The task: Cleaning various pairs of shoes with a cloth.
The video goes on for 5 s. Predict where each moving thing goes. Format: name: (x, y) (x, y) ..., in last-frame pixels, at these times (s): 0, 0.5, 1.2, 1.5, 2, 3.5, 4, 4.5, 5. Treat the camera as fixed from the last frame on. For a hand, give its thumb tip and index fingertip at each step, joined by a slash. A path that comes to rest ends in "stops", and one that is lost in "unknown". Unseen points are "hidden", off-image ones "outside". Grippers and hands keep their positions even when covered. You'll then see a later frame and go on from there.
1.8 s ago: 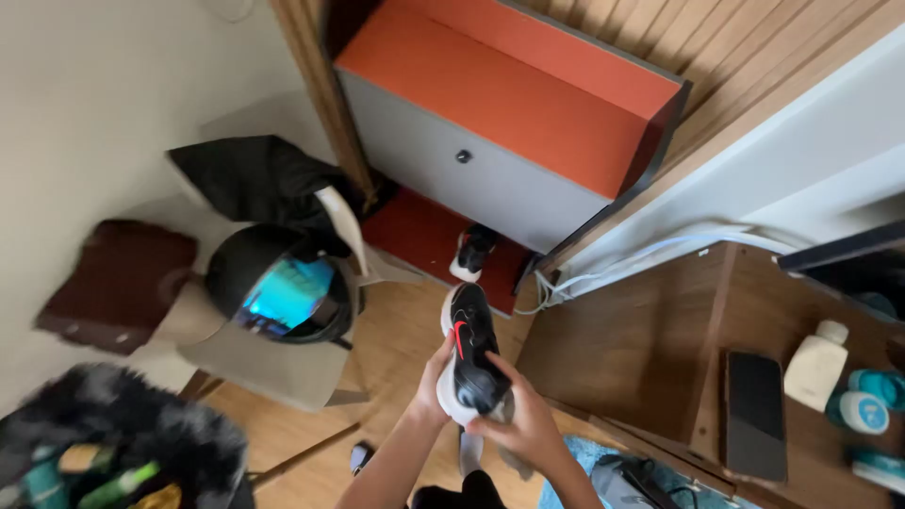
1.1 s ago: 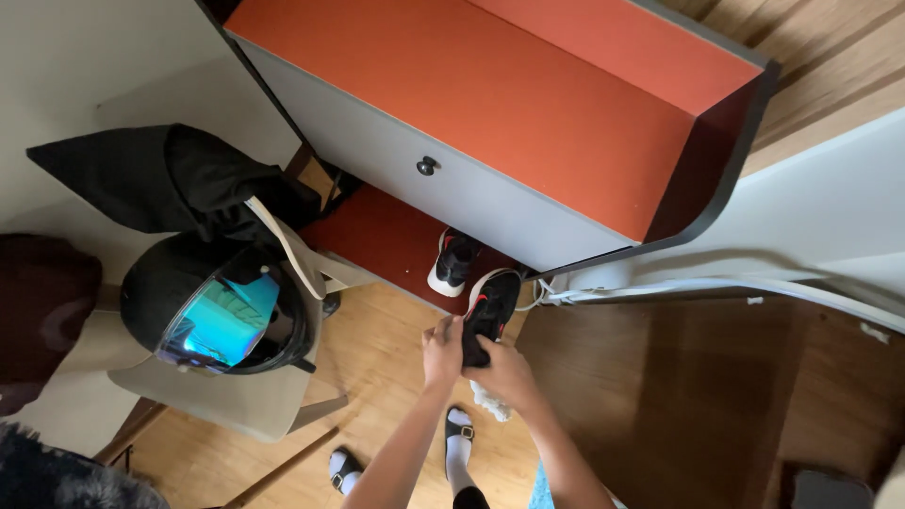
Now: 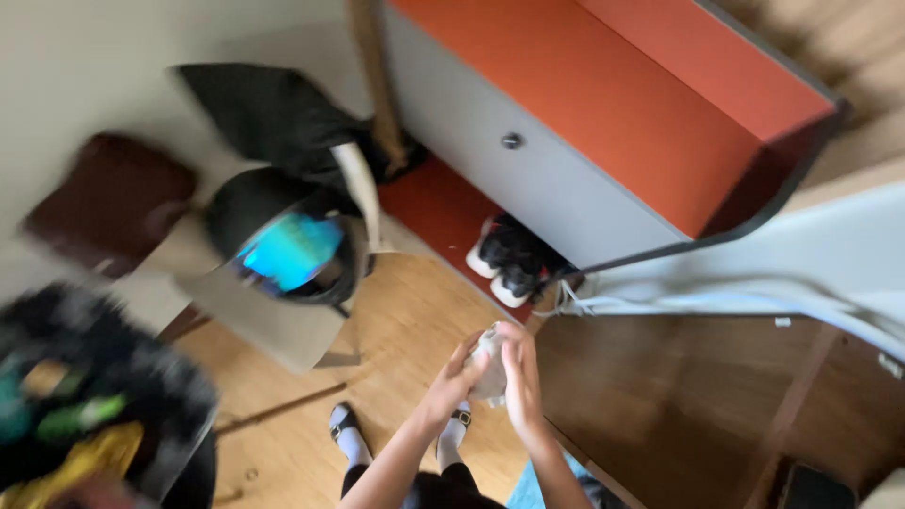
white cleaning cloth: (489, 368) (223, 488) outside outside outside outside outside outside outside
pink sneaker with white sole: hidden outside outside outside outside outside (169, 500) (188, 486) (201, 483)
left hand: (485, 356)/(485, 334) (171, 504)/(171, 453) outside outside outside outside outside outside/(58, 504) outside/(87, 505)
right hand: (508, 347)/(498, 330) (268, 462)/(273, 462) outside outside outside outside outside outside outside

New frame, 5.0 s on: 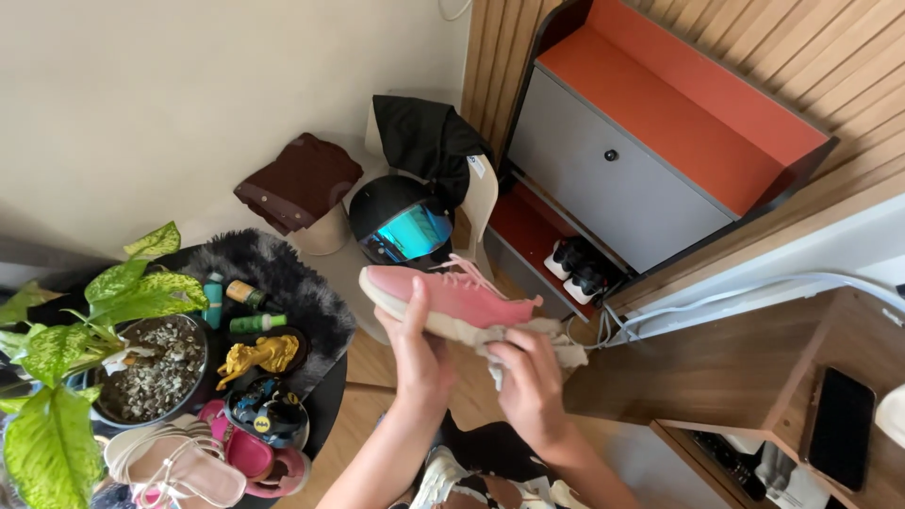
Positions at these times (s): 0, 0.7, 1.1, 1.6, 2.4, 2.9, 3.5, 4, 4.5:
white cleaning cloth: (530, 346) (511, 361) (505, 337) (535, 372) (524, 337) (526, 348) (488, 363) (571, 303) (581, 279)
pink sneaker with white sole: (445, 304) (412, 294) (429, 301) (448, 309) (436, 286) (480, 287) (484, 313) (485, 340) (519, 386)
left hand: (413, 289)/(404, 286) (336, 277)/(372, 260) (392, 295)/(419, 281) (357, 273)/(416, 248) (417, 273)/(464, 265) (468, 298)/(491, 293) (483, 333)/(493, 328) (486, 363)/(491, 338) (504, 367)/(511, 376)
right hand: (495, 349)/(492, 345) (514, 351)/(511, 345) (443, 354)/(448, 351) (551, 359)/(547, 328) (522, 348)/(517, 347) (478, 399)/(474, 400) (483, 373)/(470, 378) (531, 325)/(518, 336) (532, 328)/(537, 298)

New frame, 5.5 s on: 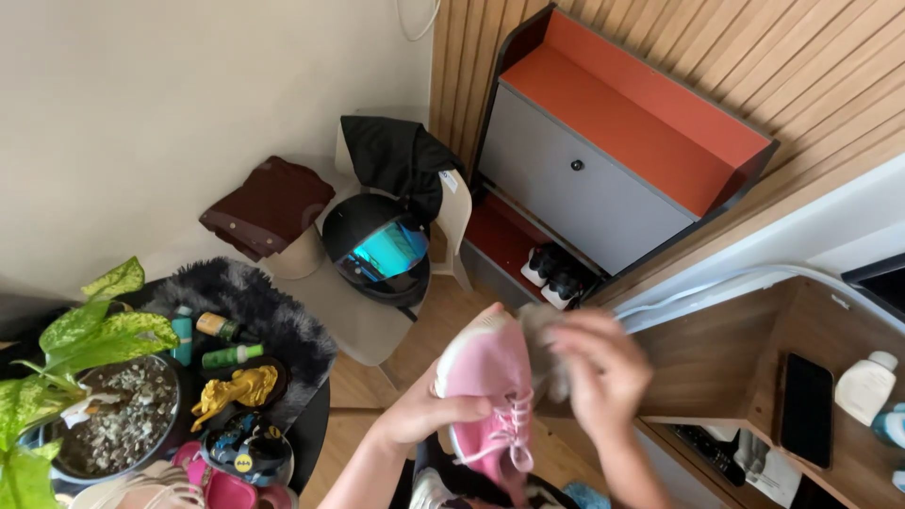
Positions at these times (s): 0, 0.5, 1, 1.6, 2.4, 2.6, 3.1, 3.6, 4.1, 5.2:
white cleaning cloth: (544, 346) (524, 348) (564, 322) (515, 302) (531, 304) (523, 346) (468, 375) (492, 340) (483, 379) (465, 371)
pink sneaker with white sole: (489, 396) (444, 366) (480, 383) (481, 413) (460, 387) (451, 367) (433, 319) (409, 299) (427, 303) (448, 332)
left hand: (484, 416)/(494, 307) (494, 402)/(511, 313) (464, 379)/(484, 294) (429, 320)/(496, 314) (422, 310)/(482, 293) (391, 288)/(447, 296) (377, 283)/(418, 267) (333, 294)/(370, 265) (356, 299)/(383, 270) (429, 313)/(451, 296)
right hand: (560, 334)/(554, 334) (485, 392)/(476, 395) (571, 310)/(572, 301) (468, 353)/(463, 348) (510, 323)/(497, 330) (533, 323)/(515, 324) (451, 403)/(438, 408) (458, 392)/(445, 372) (484, 360)/(504, 320) (430, 429)/(415, 418)

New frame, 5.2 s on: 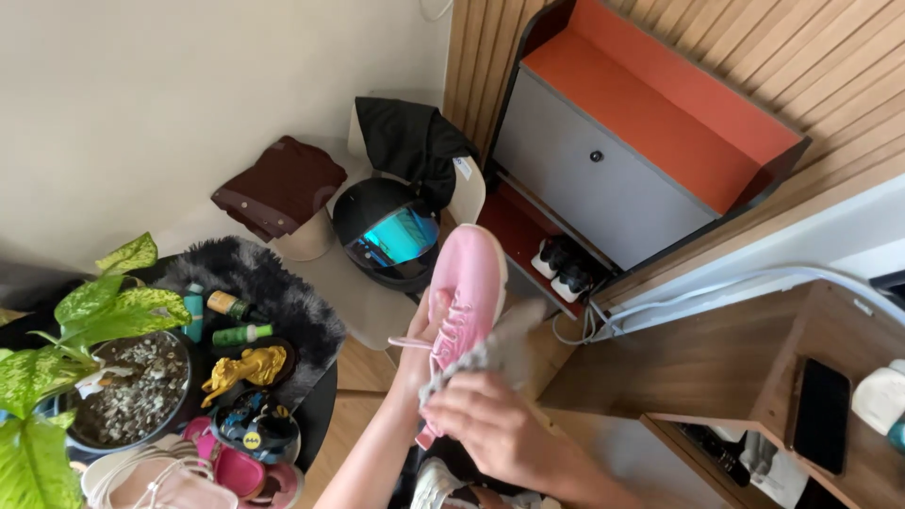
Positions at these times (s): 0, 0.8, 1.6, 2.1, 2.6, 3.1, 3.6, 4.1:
white cleaning cloth: (478, 356) (482, 330) (454, 347) (552, 302) (517, 348) (536, 291) (524, 275) (418, 336)
pink sneaker with white sole: (461, 318) (468, 309) (475, 313) (465, 348) (517, 293) (522, 255) (517, 234) (508, 236)
left hand: (443, 298)/(463, 282) (444, 294)/(476, 314) (465, 304)/(481, 300) (468, 319)/(465, 302) (506, 304)/(493, 292) (519, 273)/(506, 268) (513, 264)/(506, 271) (409, 337)/(401, 328)
right hand: (442, 412)/(428, 401) (454, 395)/(440, 391) (450, 368)/(442, 347) (548, 300)/(546, 273) (513, 334)/(521, 317) (528, 273)/(529, 255) (515, 251)/(522, 238) (420, 346)/(436, 309)

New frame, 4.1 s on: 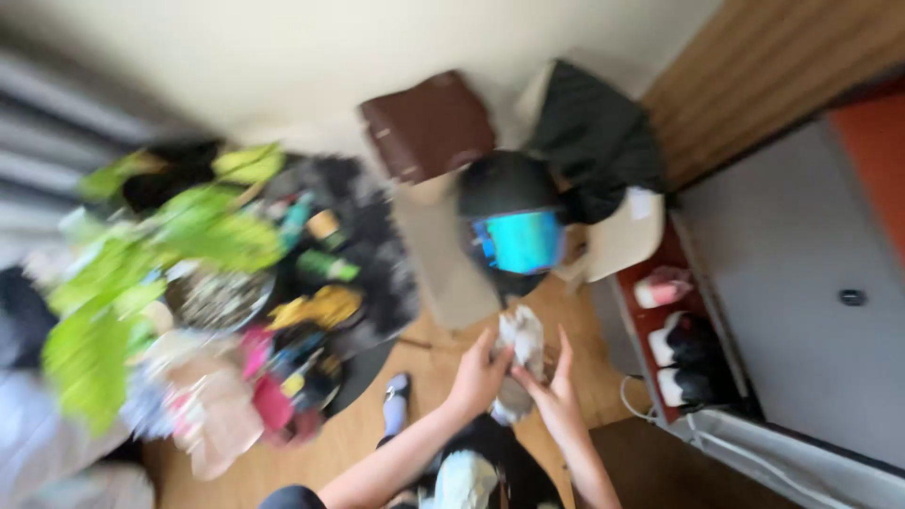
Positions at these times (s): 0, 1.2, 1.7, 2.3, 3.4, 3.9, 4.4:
white cleaning cloth: (518, 356) (324, 478) (291, 485) outside outside outside outside
pink sneaker with white sole: (300, 421) (309, 414) (294, 416) (300, 454) outside outside (392, 454)
beige strappy sandals: (209, 403) (179, 435) (170, 404) (168, 392) (200, 384) (187, 443) (187, 443)
left hand: (508, 353)/(502, 334) (270, 423)/(273, 402) (280, 412)/(273, 391) (276, 392)/(272, 385) (298, 416)/(272, 379) (374, 494)/(424, 430) outside/(375, 422)
right hand: (517, 372)/(549, 337) (295, 445)/(308, 425) (283, 456)/(301, 449) (303, 498)/(318, 489) outside outside outside

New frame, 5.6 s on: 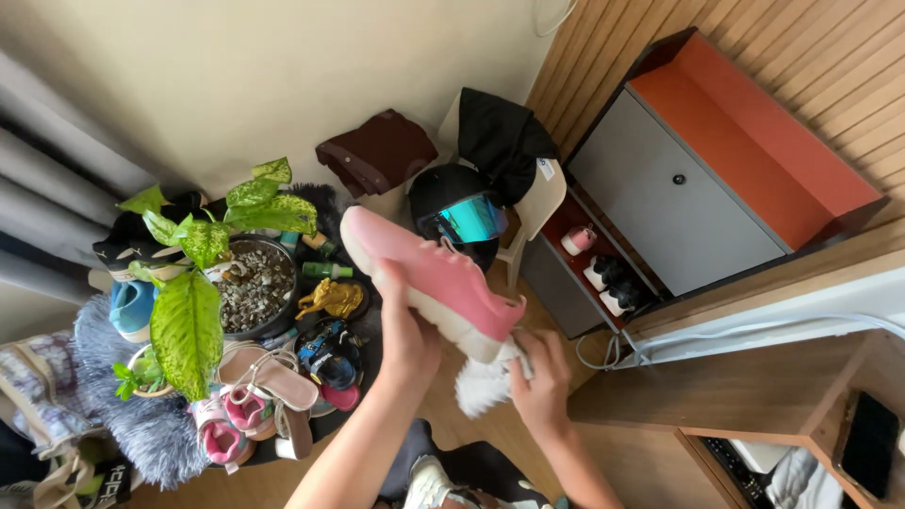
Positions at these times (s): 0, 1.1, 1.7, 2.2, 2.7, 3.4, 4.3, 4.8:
white cleaning cloth: (488, 379) (534, 356) (494, 367) (479, 387) (548, 317) (556, 296) (555, 305) (539, 314)
pink sneaker with white sole: (428, 283) (503, 309) (507, 325) (488, 334) (501, 342) (500, 354) (517, 337) (499, 343)
left hand: (394, 269)/(409, 251) (473, 298)/(469, 301) (477, 298)/(500, 306) (466, 303)/(496, 325) (502, 363)/(496, 294) (488, 381)/(495, 304) (502, 372)/(493, 330) (480, 361)/(489, 315)
right hand: (512, 338)/(514, 331) (454, 379)/(456, 364) (507, 369)/(503, 363) (476, 408)/(474, 404) (523, 321)/(522, 310) (538, 308)/(543, 301) (548, 307)/(545, 303) (536, 319)/(529, 311)

